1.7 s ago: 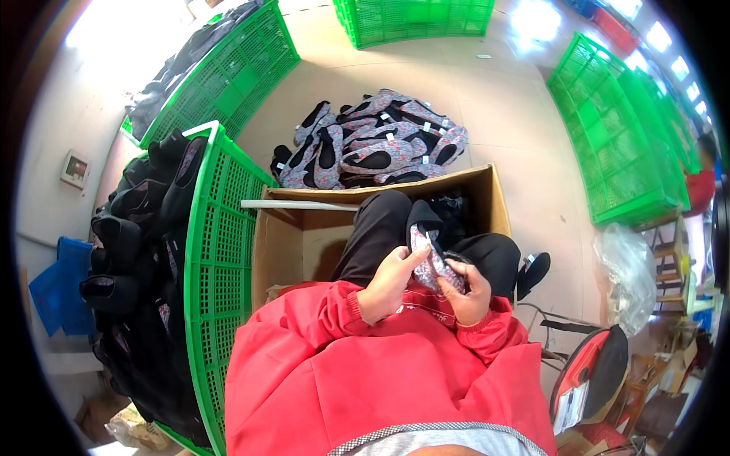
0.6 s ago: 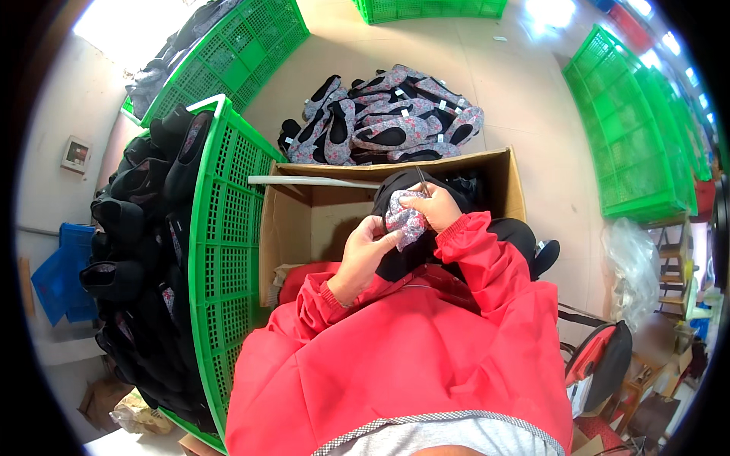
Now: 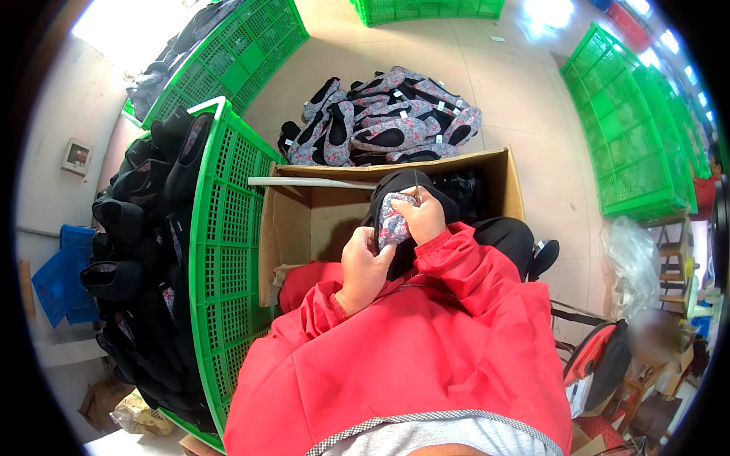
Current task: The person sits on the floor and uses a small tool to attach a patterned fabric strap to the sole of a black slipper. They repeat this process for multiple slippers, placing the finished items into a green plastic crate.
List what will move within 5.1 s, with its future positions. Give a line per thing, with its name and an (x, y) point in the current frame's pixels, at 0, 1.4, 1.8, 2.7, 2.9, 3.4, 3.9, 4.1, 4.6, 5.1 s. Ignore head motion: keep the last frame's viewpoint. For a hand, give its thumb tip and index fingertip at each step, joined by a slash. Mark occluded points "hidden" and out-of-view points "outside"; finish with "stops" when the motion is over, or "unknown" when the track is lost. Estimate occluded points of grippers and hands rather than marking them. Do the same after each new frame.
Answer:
black slipper with floral lining: (396, 226) (402, 229) (394, 230) (390, 241) (392, 243) (392, 244) (387, 241) (386, 241) (388, 238) (390, 245)
small metal thread snips: (417, 190) (445, 194) (426, 198) (405, 208) (405, 211) (403, 210) (395, 204) (395, 204) (412, 200) (417, 208)
left hand: (393, 244)/(378, 240) (389, 236)/(386, 217) (367, 233)/(367, 217) (369, 245)/(370, 229) (372, 247)/(371, 234) (374, 248)/(373, 234) (366, 243)/(368, 227) (361, 238)/(363, 226) (375, 232)/(367, 211) (365, 226)/(358, 208)
right hand: (393, 201)/(398, 199) (431, 207)/(439, 194) (416, 210)/(418, 201) (396, 218)/(401, 217) (396, 221)/(403, 220) (395, 223)/(403, 221) (393, 218)/(398, 218) (392, 217)/(398, 218) (403, 215)/(405, 192) (413, 220)/(404, 198)

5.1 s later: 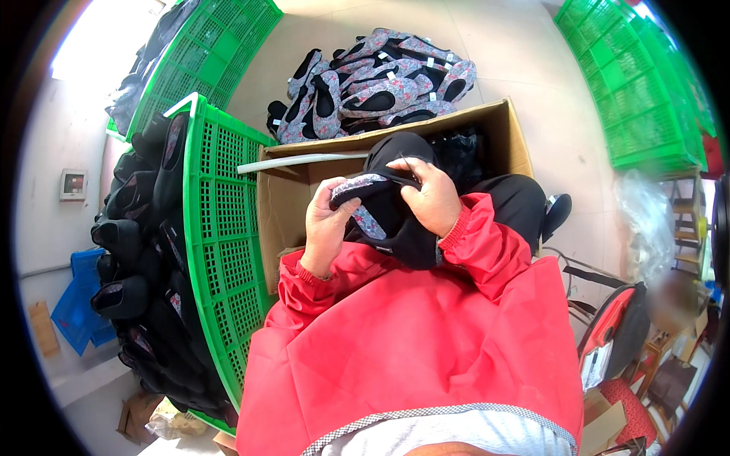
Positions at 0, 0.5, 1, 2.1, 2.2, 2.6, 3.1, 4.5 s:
black slipper with floral lining: (388, 218) (387, 227) (385, 233) stops
small metal thread snips: (413, 174) (417, 182) (406, 194) (395, 188) (395, 188) (393, 188) (395, 186) (396, 193)
left hand: (359, 200)/(348, 182) (355, 214)/(345, 191) (366, 218)/(352, 202) (363, 214)/(351, 195) (363, 214)/(352, 194) (367, 210)/(355, 192) (372, 215)/(361, 198) (359, 215)/(360, 190)
right hand: (409, 188)/(397, 165) (410, 196)/(399, 177) (381, 216)/(381, 183) (373, 209)/(379, 178) (372, 208)/(380, 176) (370, 205)/(382, 176) (376, 207)/(381, 179) (394, 207)/(388, 180)

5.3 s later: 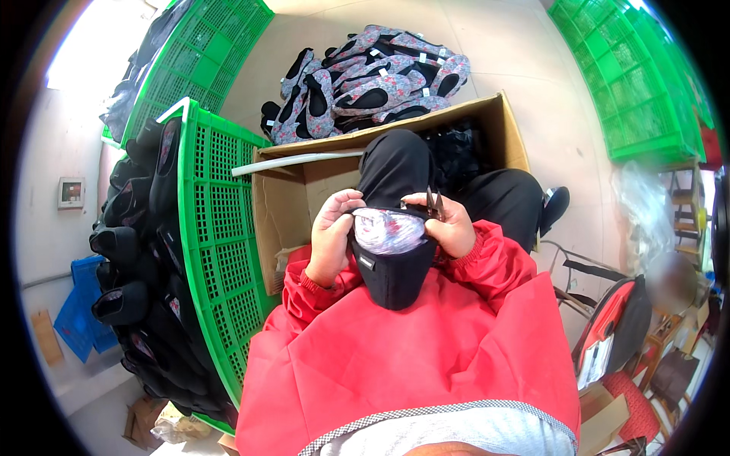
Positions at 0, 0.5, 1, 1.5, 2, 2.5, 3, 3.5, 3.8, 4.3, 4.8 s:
black slipper with floral lining: (391, 253) (392, 228) (378, 212) (372, 214) (388, 228) (388, 233) (384, 232) (383, 232) (384, 231) (397, 236) (398, 235)
small metal thread snips: (435, 206) (447, 188) (421, 203) (412, 211) (435, 180) (421, 178) (415, 174) (428, 172) (425, 175) (430, 169) (433, 165)
left hand: (357, 222)/(362, 196) (365, 205)/(359, 185) (351, 189)/(362, 177) (338, 181)/(366, 182) (374, 197)/(380, 193) (387, 193)/(383, 190) (383, 183)/(381, 182) (382, 180)/(382, 182) (385, 180)/(384, 181) (403, 184)/(400, 183) (404, 185)/(401, 182)
right hand: (423, 225)/(405, 198) (423, 208)/(417, 177) (404, 220)/(400, 178) (406, 225)/(396, 199) (417, 196)/(417, 192) (403, 194)/(400, 188) (396, 190)/(395, 187) (400, 186)/(406, 182) (406, 185)/(409, 182) (415, 183)/(419, 184) (419, 184)/(422, 186)

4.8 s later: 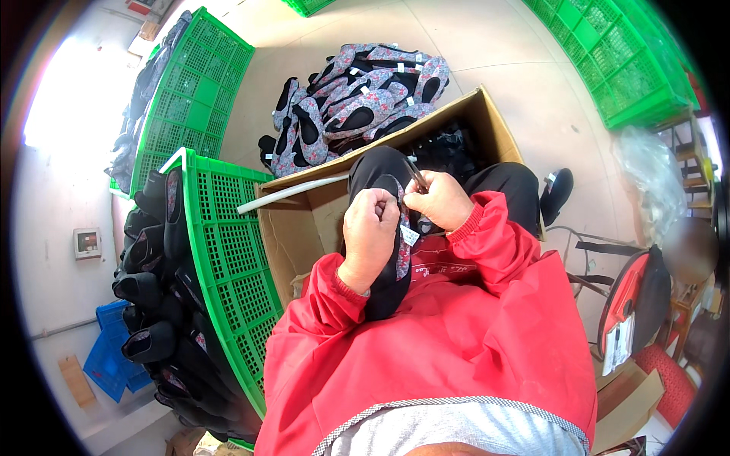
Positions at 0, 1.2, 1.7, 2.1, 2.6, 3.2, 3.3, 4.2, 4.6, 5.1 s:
black slipper with floral lining: (394, 251) (388, 253) (387, 251) (372, 245) (367, 246) (331, 210) (333, 208) (380, 190) (414, 178) (414, 186)
small metal thread snips: (417, 177) (409, 180) (410, 178) (400, 192) (401, 209) (411, 228) (413, 226) (463, 222) (488, 218) (485, 223)
left hand: (391, 202)/(388, 200) (384, 202)/(384, 203) (382, 202)/(380, 202) (350, 209)/(352, 198) (336, 201)/(364, 197) (269, 203)/(277, 189) (270, 202)/(280, 187) (311, 171)/(339, 154) (350, 144)/(381, 137) (360, 160)/(344, 145)
right hand: (406, 198)/(410, 199) (395, 200)/(403, 196) (395, 199)/(403, 195) (385, 212)/(391, 208) (383, 233)/(392, 226) (391, 249)/(392, 218) (392, 249)/(393, 219) (436, 239)/(437, 214) (464, 233)/(464, 213) (459, 238)/(464, 220)

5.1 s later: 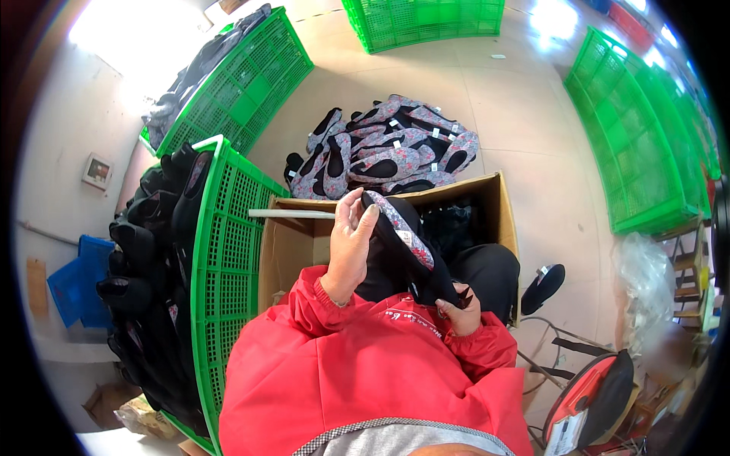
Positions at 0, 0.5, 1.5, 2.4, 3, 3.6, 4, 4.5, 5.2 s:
black slipper with floral lining: (411, 246) (362, 263) (352, 268) (366, 267) (486, 226) (597, 270) (603, 276) (601, 274) (565, 284)
small metal thread snips: (464, 296) (458, 302) (450, 300) (455, 299) (489, 288) (550, 310) (557, 314) (555, 312) hidden
left hand: (371, 210)/(362, 192) (362, 234)/(357, 224) (346, 236)/(349, 236) (355, 229)/(357, 231) (377, 224)/(376, 220) (388, 231)/(389, 227) stops
right hand: (437, 303)/(446, 289) (431, 309)/(441, 294) (428, 309)/(432, 296) (431, 309)/(437, 294) (468, 282)/(478, 273) (541, 294)/(546, 294) (550, 298)/(554, 298) (551, 297)/(554, 298) (529, 299)/(528, 304)

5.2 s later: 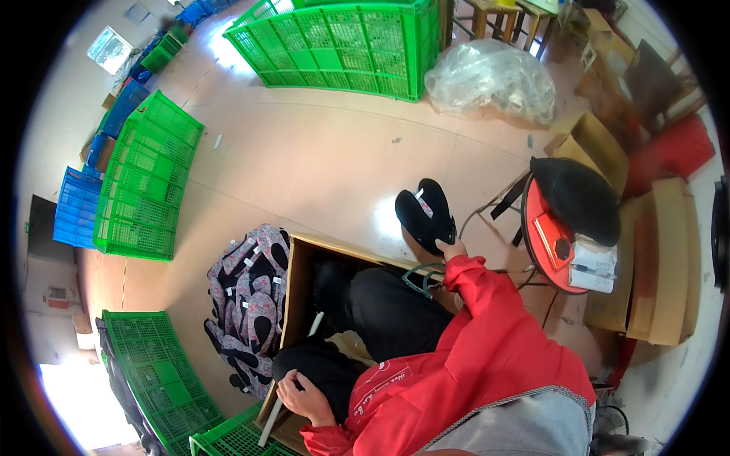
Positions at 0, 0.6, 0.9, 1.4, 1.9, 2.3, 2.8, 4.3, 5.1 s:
black slipper with floral lining: (420, 222) (419, 211) (418, 214) (418, 215) (405, 221) stops
small metal thread snips: hidden hidden hidden hidden hidden (448, 198) (372, 279) (378, 269) (340, 379)
inside-out floral slipper: (259, 323) (259, 323) (259, 323) (259, 323) (259, 323) (259, 323) (259, 323) (255, 333) (341, 439)
left hand: (298, 376)/(296, 375) (290, 377)/(287, 375) (286, 378)/(283, 376) (286, 375)/(283, 373) (290, 370)/(288, 367) (302, 377)/(299, 376) (288, 379)/(283, 379) (246, 355)/(248, 352) (324, 426)/(323, 426)
right hand: (436, 239)/(442, 238) (431, 243)/(438, 238) (429, 254)/(438, 247) (429, 253)/(438, 248) (442, 255)/(451, 257) (436, 201)/(438, 192) (371, 284)/(362, 277) (368, 276)/(363, 268) (335, 395)/(335, 383)

